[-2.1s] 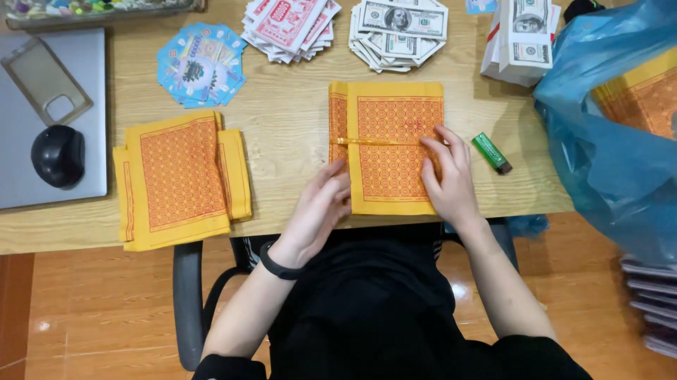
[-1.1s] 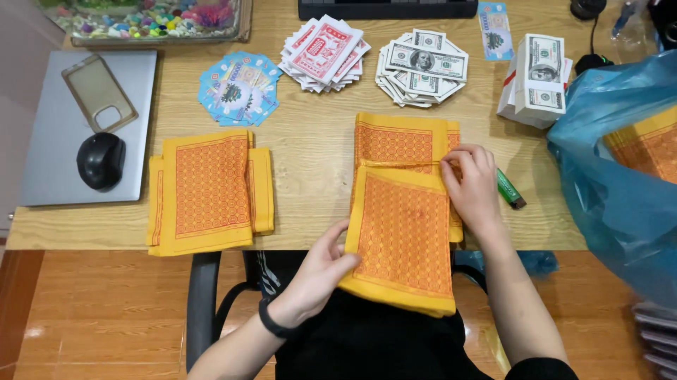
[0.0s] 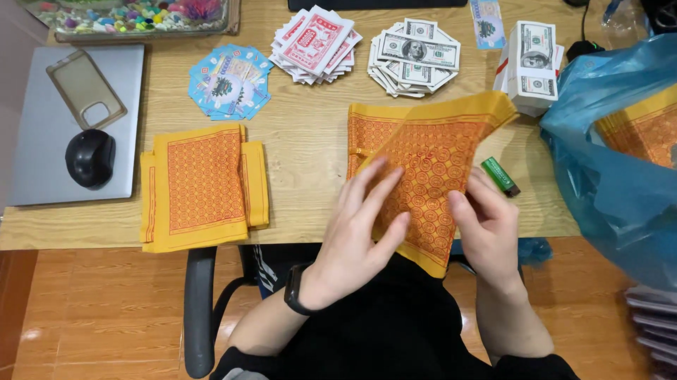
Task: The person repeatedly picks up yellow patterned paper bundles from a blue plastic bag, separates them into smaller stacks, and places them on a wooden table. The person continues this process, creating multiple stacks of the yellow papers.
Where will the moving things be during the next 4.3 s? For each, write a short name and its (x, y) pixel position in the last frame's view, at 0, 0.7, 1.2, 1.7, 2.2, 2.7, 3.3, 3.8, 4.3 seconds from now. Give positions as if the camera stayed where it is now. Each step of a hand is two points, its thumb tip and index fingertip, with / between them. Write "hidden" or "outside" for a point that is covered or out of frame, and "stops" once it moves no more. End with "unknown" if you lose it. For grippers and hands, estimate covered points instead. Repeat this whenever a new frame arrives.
yellow patterned paper stack: (432, 182) (401, 187) (403, 190) (403, 189) (403, 189) (402, 189) (403, 190) (408, 190) (411, 219)
left hand: (406, 219)/(404, 171) (396, 205)/(395, 158) (407, 214)/(401, 162) (406, 211)/(399, 162) (406, 208)/(401, 160) (395, 202)/(401, 160) (395, 203)/(402, 160) (399, 206)/(402, 163) (323, 211)/(332, 180)
right hand: (444, 190)/(441, 172) (409, 192)/(412, 157) (403, 195)/(416, 166) (407, 190)/(414, 164) (407, 191)/(414, 163) (406, 191)/(413, 162) (407, 192)/(414, 165) (410, 193)/(417, 182) (427, 220)/(430, 205)

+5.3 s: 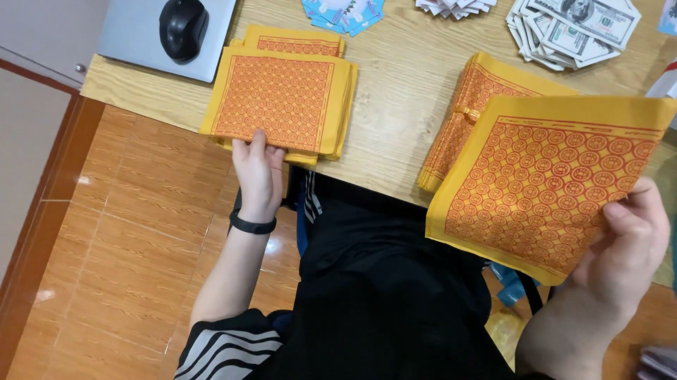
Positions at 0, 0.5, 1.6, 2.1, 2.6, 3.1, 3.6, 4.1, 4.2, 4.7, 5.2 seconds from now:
yellow patterned paper stack: (545, 185) (536, 188) (295, 92) (276, 96) (283, 94) stops
left hand: (261, 131)/(253, 136) (269, 133)/(267, 148) (259, 81)/(269, 62) (246, 78)/(233, 57) (282, 81)/(272, 50) (446, 180)/(457, 168) (454, 188)/(462, 151) (454, 189)/(467, 164) (473, 209)/(484, 185) (482, 204)/(479, 174) (486, 199)/(477, 174)
right hand: (613, 215)/(610, 193) (607, 215)/(604, 190) (485, 172)/(487, 155) (508, 169)/(511, 152) (561, 169)/(548, 166) (574, 175)/(564, 165) (485, 155)/(481, 149) (561, 164)/(544, 164) (583, 172)/(564, 168) (574, 208)/(576, 185) (571, 218)/(571, 186)

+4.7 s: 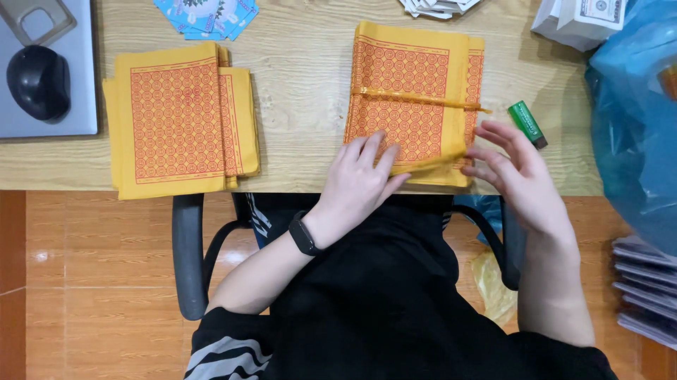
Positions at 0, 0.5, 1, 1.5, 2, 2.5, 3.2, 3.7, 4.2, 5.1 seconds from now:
yellow patterned paper stack: (407, 100) (408, 100) (407, 99) (407, 99) (410, 97) (433, 184) (385, 155) (387, 158) stops
left hand: (407, 174)/(394, 145) (407, 169)/(392, 146) (409, 176)/(390, 151) (395, 171)/(396, 149) (392, 164)/(401, 146) (357, 188)/(344, 167) (371, 155)/(371, 129) (375, 149)/(376, 127) (371, 149)/(374, 131) (376, 147)/(380, 129)
right hand: (489, 153)/(486, 129) (486, 164)/(481, 131) (473, 167)/(453, 161) (479, 144)/(454, 142) (473, 135)/(423, 155) (466, 194)/(458, 182) (450, 154)/(445, 154) (458, 143)/(445, 130) (468, 147)/(450, 129) (464, 150)/(449, 143)

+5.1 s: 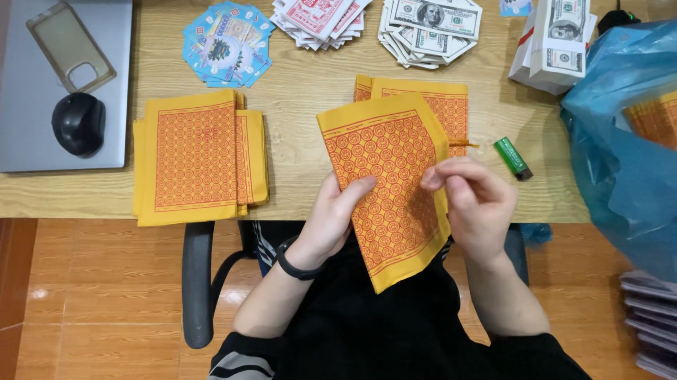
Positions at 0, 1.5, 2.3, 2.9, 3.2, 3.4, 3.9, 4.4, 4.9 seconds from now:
yellow patterned paper stack: (387, 188) (417, 162) (419, 161) (418, 161) (415, 162) (414, 161) (414, 162) (415, 157) (427, 145)
left hand: (374, 175)/(378, 161) (409, 175)/(397, 129) (401, 169)/(401, 135) (402, 171)/(401, 135) (409, 175)/(400, 133) (407, 174)/(398, 136) (404, 170)/(396, 136) (394, 169)/(392, 139) (158, 159)/(161, 135)
right hand: (450, 176)/(437, 170) (406, 187)/(413, 162) (404, 184)/(411, 164) (403, 186)/(410, 172) (407, 186)/(412, 177) (410, 186)/(411, 176) (410, 185)/(411, 180) (405, 185)/(411, 170) (463, 171)/(463, 159)

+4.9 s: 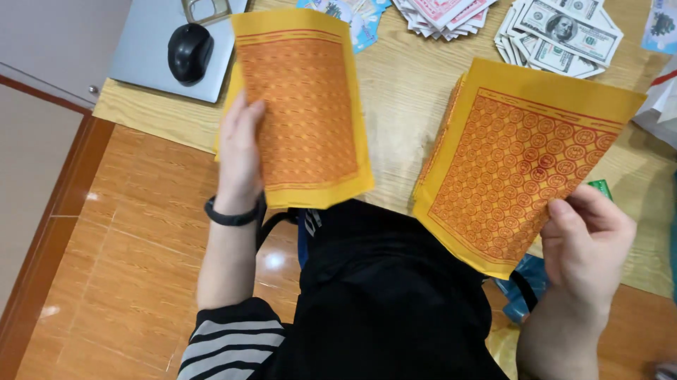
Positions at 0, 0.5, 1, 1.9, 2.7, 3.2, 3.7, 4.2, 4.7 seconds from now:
yellow patterned paper stack: (518, 164) (507, 174) (504, 180) (397, 169) (276, 106) (280, 114) stops
yellow patterned paper stack: (303, 110) (263, 97) (276, 119) (274, 120) hidden hidden hidden hidden hidden
left hand: (261, 104)/(269, 82) (227, 119)/(230, 108) (256, 147)/(247, 141) (347, 174)/(354, 184) (250, 87)/(233, 101) (241, 78)/(220, 59) (453, 197)/(468, 166) (452, 174)/(437, 145) (456, 172)/(449, 176)
right hand: (554, 201)/(559, 189) (540, 206)/(542, 186) (535, 208)/(535, 191) (480, 199)/(473, 175) (546, 195)/(538, 167) (547, 194)/(541, 167) (503, 173)/(520, 142) (518, 173)/(534, 144) (519, 173)/(520, 154)

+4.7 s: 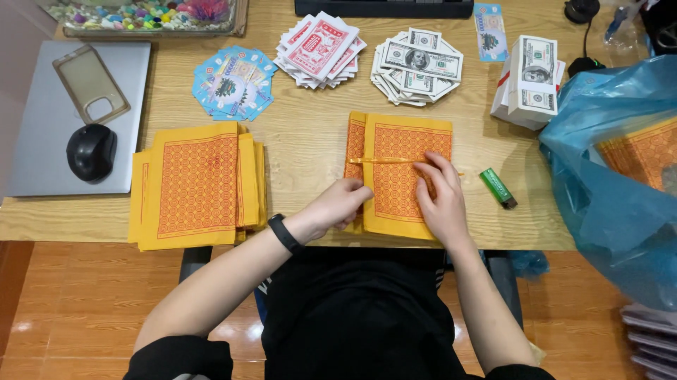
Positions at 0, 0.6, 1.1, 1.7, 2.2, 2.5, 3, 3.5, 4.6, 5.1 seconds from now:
yellow patterned paper stack: (407, 176) (406, 182) (393, 227) (415, 204) (400, 177) (394, 179) (396, 181) (399, 177) (422, 196) (383, 223)
left hand: (370, 194)/(369, 197) (379, 198)/(376, 190) (353, 237)/(361, 227) (383, 246)/(384, 191) (400, 215)/(391, 157) (395, 213)/(386, 157) (383, 211)/(382, 160) (388, 217)/(375, 153) (192, 212)/(178, 204) (283, 268)/(290, 226)
right hand: (420, 180)/(414, 164) (448, 178)/(444, 163) (425, 214)/(433, 209) (420, 216)/(417, 199) (392, 191)/(395, 158) (388, 195)/(389, 161) (391, 202)/(397, 161) (387, 188)/(395, 164) (453, 193)/(453, 179) (408, 224)/(399, 206)

